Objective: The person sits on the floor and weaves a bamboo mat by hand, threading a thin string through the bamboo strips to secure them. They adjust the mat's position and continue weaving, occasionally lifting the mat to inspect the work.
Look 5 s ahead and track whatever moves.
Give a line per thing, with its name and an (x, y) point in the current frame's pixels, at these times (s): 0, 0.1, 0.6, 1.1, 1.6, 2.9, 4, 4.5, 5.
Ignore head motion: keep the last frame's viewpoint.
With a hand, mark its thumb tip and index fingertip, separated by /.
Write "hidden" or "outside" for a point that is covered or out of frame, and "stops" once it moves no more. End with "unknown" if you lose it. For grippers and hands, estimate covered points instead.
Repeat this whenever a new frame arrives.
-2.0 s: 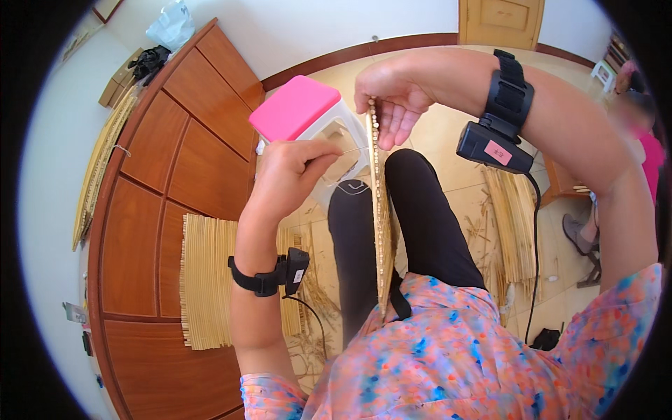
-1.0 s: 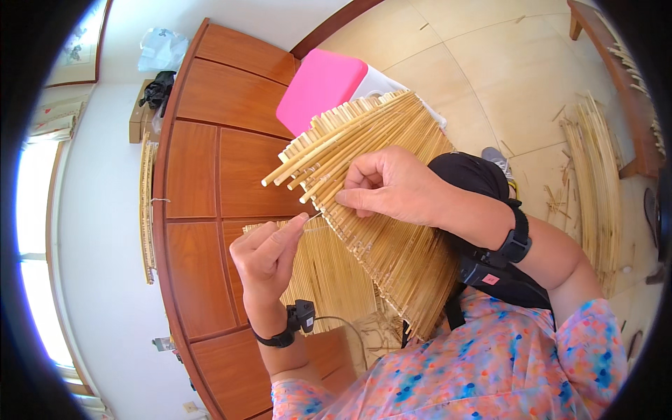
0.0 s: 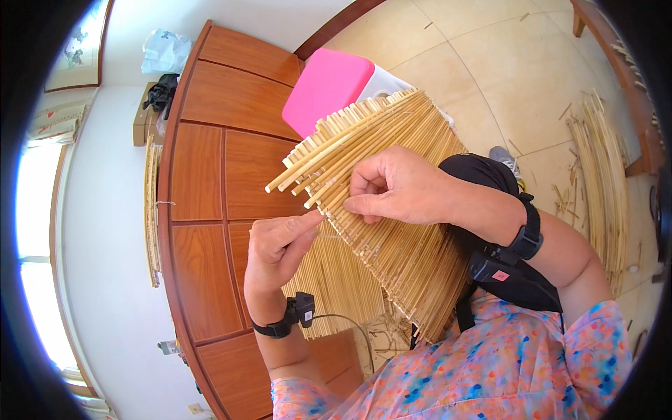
left hand: (313, 230)/(320, 214) (314, 231)/(324, 214) (312, 236)/(324, 218) (319, 227)/(323, 217) (315, 227)/(323, 217) (308, 227)/(314, 221) (309, 222)/(317, 217) (313, 218)/(317, 214) (326, 200)/(300, 203)

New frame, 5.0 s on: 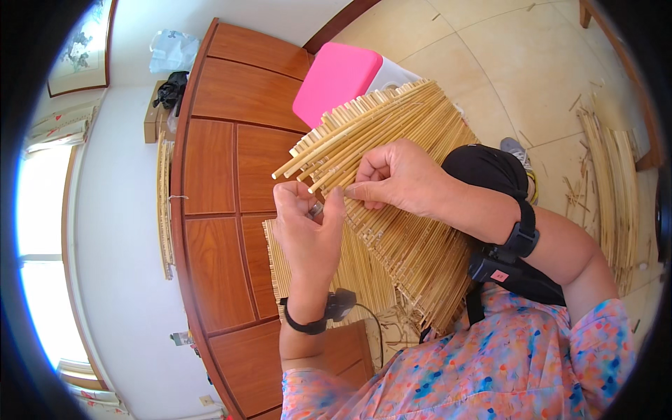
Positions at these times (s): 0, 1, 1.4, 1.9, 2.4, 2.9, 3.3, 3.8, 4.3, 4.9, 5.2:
two-layer bamboo mat: (396, 208) (411, 213) (331, 194) (333, 151) (392, 153) (407, 154) (405, 143) (406, 139) (412, 142) (402, 156) (401, 157)
needle with white string: (322, 206) hidden hidden hidden hidden (410, 256) (421, 250) (436, 242) (319, 260) (365, 226) (429, 228)
left hand: (332, 190)/(307, 193) (321, 136)/(315, 115) (197, 224)/(195, 205) (305, 259)/(296, 251) (395, 245)/(384, 235) (416, 265)/(414, 260) (449, 235)/(445, 237) (418, 230)/(428, 231) (241, 254)/(256, 253) (276, 209)/(285, 205) (418, 242)/(427, 229)
right hand: (348, 193)/(363, 193) (362, 193)/(374, 198) (355, 329)/(368, 321) (404, 289)/(414, 288) (447, 221)/(447, 228) (462, 214)/(463, 235) (458, 224)/(463, 245) (461, 223)/(463, 236) (464, 222)/(466, 226) (469, 211)/(460, 210) (467, 222)/(462, 211)

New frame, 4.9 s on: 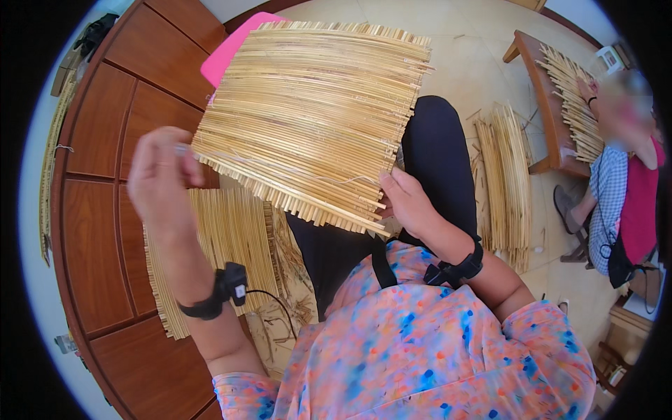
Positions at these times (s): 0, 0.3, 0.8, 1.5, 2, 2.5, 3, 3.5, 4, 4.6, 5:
needle with white string: (273, 169) (342, 181) (347, 184) (358, 187) (359, 188) (360, 186) (362, 185) (361, 183) (362, 185) (370, 189) (362, 181)
left hand: (174, 136)/(185, 134) (328, 196)/(339, 182) (335, 199)/(349, 189) (339, 196)/(353, 187) (337, 199)/(353, 189) (339, 199)/(354, 188) (339, 198)/(353, 188) (340, 197)/(353, 189) (338, 197)/(350, 189) (355, 200)/(354, 197) (350, 187)/(345, 184)
right hand: (377, 174)/(364, 176) (377, 181)/(368, 175) (374, 199)/(371, 206) (373, 199)/(371, 208) (373, 198)/(372, 209) (373, 198)/(375, 210) (373, 200)/(370, 208) (373, 201)/(366, 206) (373, 201)/(365, 204) (372, 203)/(365, 204) (364, 209)/(358, 194)

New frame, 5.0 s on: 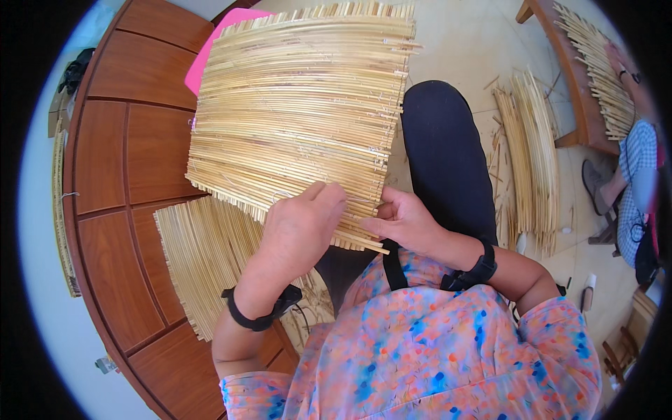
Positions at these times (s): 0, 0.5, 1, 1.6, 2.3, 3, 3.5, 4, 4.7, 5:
two-layer bamboo mat: (299, 115) (319, 94) (386, 180) (326, 181) (316, 176) (313, 181) (314, 180) (314, 179) (312, 181) (306, 184)
needle with white string: (352, 197) (385, 201) (456, 247) (373, 252) (356, 264) (357, 264) (358, 264) (358, 264) (358, 267) (354, 273)
left hand: (339, 206)/(332, 203) (364, 210)/(364, 205) (421, 258)/(416, 257) (346, 268)/(347, 257) (339, 280)/(337, 271) (342, 283)/(342, 271) (343, 291)/(342, 275) (344, 292)/(339, 276) (342, 292)/(339, 277) (336, 297)/(336, 281)
right hand: (360, 222)/(356, 202) (425, 219)/(416, 184) (504, 274)/(497, 246) (424, 250)/(409, 227) (406, 271)/(422, 259) (399, 277)/(416, 269) (399, 277)/(414, 267) (400, 277)/(412, 264) (398, 279)/(410, 266) (391, 284)/(401, 270)

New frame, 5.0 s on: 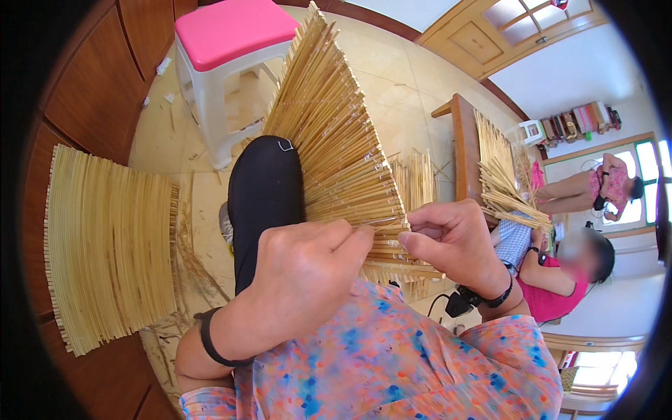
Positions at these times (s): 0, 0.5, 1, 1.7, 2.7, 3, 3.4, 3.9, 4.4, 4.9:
two-layer bamboo mat: (336, 153) (329, 154) (326, 156) (317, 154) (321, 154) (321, 154) (321, 155) (320, 154) (316, 151) (313, 152)
needle with white string: (384, 223) (313, 235) (264, 249) (267, 255) (274, 251) (277, 252) (275, 255) (280, 252) (254, 257) (258, 258)
left hand: (347, 256)/(360, 234) (282, 245)/(299, 231) (251, 258)/(255, 246) (262, 257)/(265, 247) (268, 256)/(277, 242) (272, 257)/(279, 247) (269, 259)/(275, 248) (273, 249)/(280, 242) (248, 259)/(255, 250) (247, 260)/(257, 251)
right hand: (402, 237)/(400, 233) (364, 257)/(358, 245) (330, 260)/(317, 191) (318, 268)/(313, 195) (327, 272)/(317, 191) (329, 273)/(319, 194) (330, 274)/(320, 193) (327, 272)/(317, 189) (321, 269)/(308, 191) (314, 278)/(310, 187)

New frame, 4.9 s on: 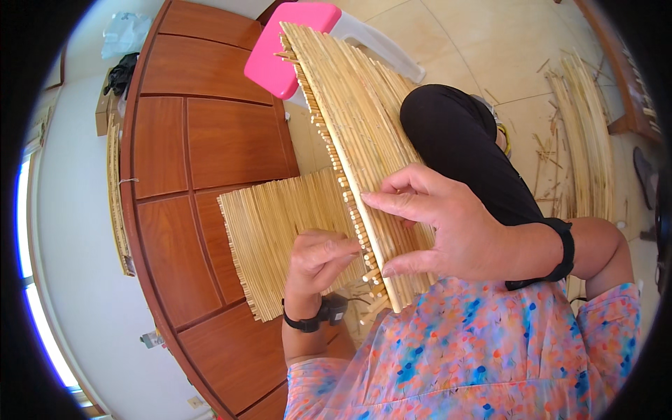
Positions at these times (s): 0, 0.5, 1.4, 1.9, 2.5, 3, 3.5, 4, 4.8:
two-layer bamboo mat: (364, 160) (367, 158) (360, 159) (379, 159) (379, 139) (378, 136) (380, 130) (393, 125) (403, 125)
needle with white string: (363, 251) (371, 248) (401, 228) (421, 215) (453, 208) (454, 201) (454, 200) hidden hidden
left hand: (357, 253)/(359, 247) (369, 248)/(367, 242) (338, 256)/(336, 254) (394, 234)/(397, 228) (439, 215)/(437, 210) (436, 212)/(427, 208) (440, 212)/(430, 211) (453, 207)/(453, 205) (422, 211)/(407, 217)
right hand: (393, 272)/(365, 198) (399, 273)/(372, 197) (381, 270)/(355, 209) (444, 270)/(429, 204) (464, 230)/(459, 201) (458, 234)/(453, 206) (466, 229)/(464, 199) (465, 235)/(467, 207) (435, 232)/(449, 220)

